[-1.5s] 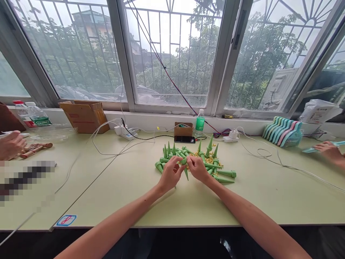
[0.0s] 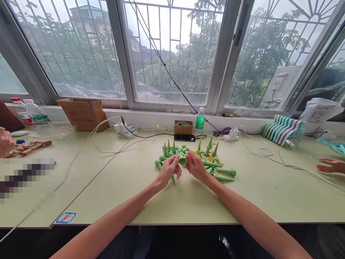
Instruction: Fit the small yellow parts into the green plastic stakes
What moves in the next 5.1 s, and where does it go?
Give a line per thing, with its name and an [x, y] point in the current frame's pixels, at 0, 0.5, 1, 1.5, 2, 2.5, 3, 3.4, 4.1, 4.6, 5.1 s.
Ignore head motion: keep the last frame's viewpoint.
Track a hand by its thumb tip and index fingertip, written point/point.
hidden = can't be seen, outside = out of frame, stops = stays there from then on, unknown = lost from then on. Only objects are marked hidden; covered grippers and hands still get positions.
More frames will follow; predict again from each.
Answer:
left hand: [181, 156]/[182, 163] [185, 163]/[182, 160] [185, 163]/[186, 159] [184, 160]/[181, 158] [183, 156]/[184, 168] [186, 162]/[183, 168] [187, 165]/[183, 168] [186, 166]/[184, 166] [184, 162]/[183, 163] [179, 154]/[180, 163] [179, 153]/[183, 163]

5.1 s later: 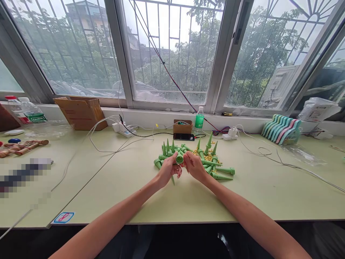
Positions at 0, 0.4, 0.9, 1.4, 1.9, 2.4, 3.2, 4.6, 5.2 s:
left hand: [178, 152]/[182, 162] [180, 155]/[181, 161] [184, 160]/[179, 162] [184, 162]/[180, 163] [183, 163]/[185, 161] [183, 159]/[182, 154] [181, 157]/[182, 166] [183, 162]/[186, 155] [180, 153]/[183, 162]

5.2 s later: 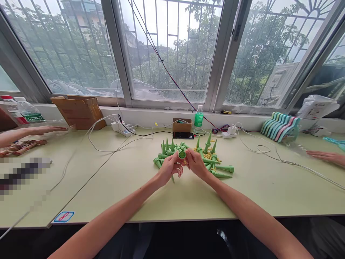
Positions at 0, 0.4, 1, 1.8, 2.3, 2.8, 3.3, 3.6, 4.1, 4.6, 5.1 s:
left hand: [179, 152]/[183, 160] [178, 152]/[182, 159] [179, 154]/[183, 155] [182, 158]/[184, 151] [180, 158]/[182, 156] [181, 158]/[183, 158] [181, 159]/[183, 156] [181, 158]/[183, 156] [180, 157]/[182, 155] [176, 153]/[181, 156] [178, 154]/[182, 158]
right hand: [186, 151]/[187, 160] [183, 154]/[184, 160] [182, 156]/[183, 160] [183, 155]/[189, 162] [181, 157]/[188, 164] [182, 157]/[187, 164] [182, 156]/[186, 164] [180, 157]/[184, 162] [181, 158]/[185, 163] [179, 163]/[182, 165] [178, 164]/[182, 168]

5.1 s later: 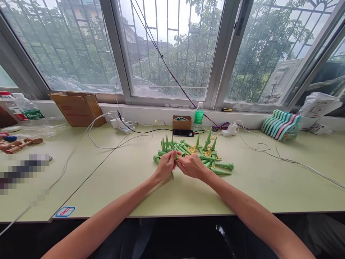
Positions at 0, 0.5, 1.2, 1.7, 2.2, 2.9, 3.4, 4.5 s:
left hand: [177, 151]/[181, 156] [177, 152]/[182, 157] [179, 152]/[180, 158] [180, 152]/[177, 160] [180, 152]/[176, 160] [177, 149]/[179, 158] [178, 151]/[176, 158] [180, 153]/[180, 156]
right hand: [178, 162]/[182, 165] [178, 163]/[182, 166] [177, 162]/[181, 164] [177, 162]/[181, 165] [176, 162]/[181, 165] [176, 161]/[181, 165] [179, 157]/[187, 162] [188, 153]/[188, 156]

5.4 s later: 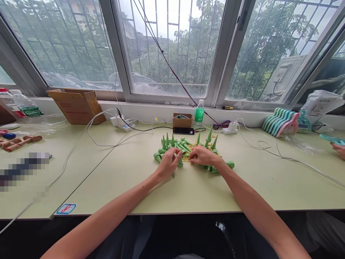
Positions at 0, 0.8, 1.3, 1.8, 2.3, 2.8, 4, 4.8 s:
right hand: [191, 161]/[191, 162] [187, 152]/[191, 155] [186, 153]/[190, 155] [184, 153]/[187, 156] [183, 154]/[183, 157] stops

